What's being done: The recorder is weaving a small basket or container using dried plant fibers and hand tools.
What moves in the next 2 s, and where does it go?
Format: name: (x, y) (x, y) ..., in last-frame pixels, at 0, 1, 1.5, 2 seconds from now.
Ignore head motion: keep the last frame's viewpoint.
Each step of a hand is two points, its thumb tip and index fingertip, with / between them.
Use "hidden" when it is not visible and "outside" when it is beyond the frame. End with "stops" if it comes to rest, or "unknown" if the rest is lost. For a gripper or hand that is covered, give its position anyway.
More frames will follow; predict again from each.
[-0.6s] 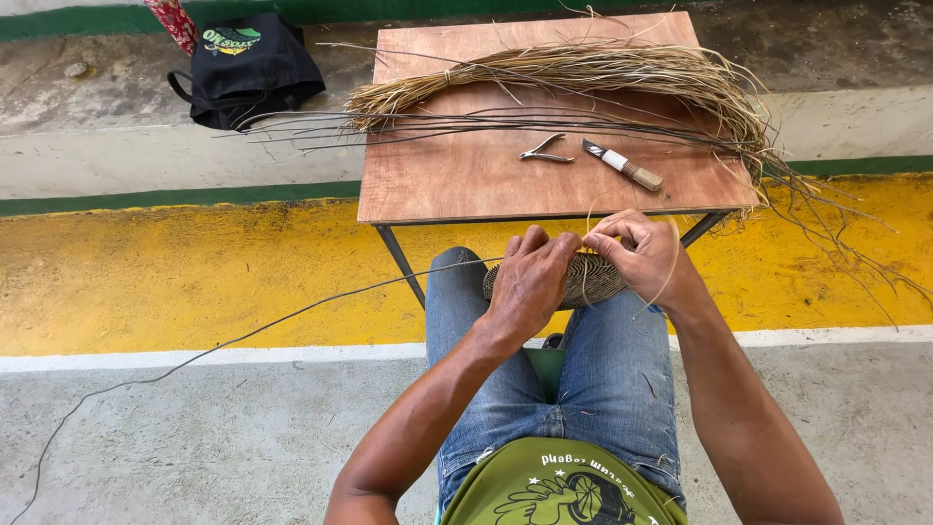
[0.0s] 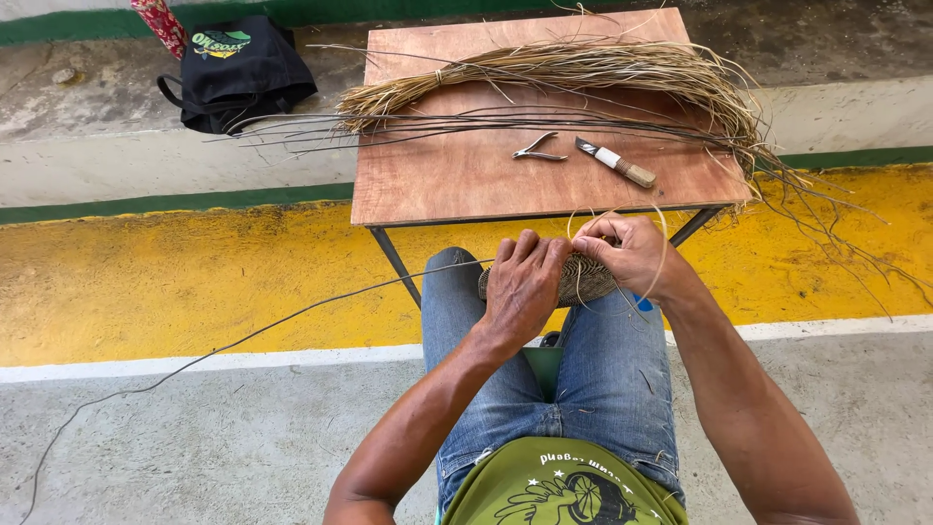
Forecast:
pale weaving fiber strand: (665, 241) (632, 287) (639, 310) (625, 329)
blue-handled awl: (641, 302) (679, 388) (849, 442) (556, 471)
right hand: (577, 244)/(574, 244) (718, 357)/(726, 338) (700, 455)/(670, 444) (576, 465)/(551, 466)

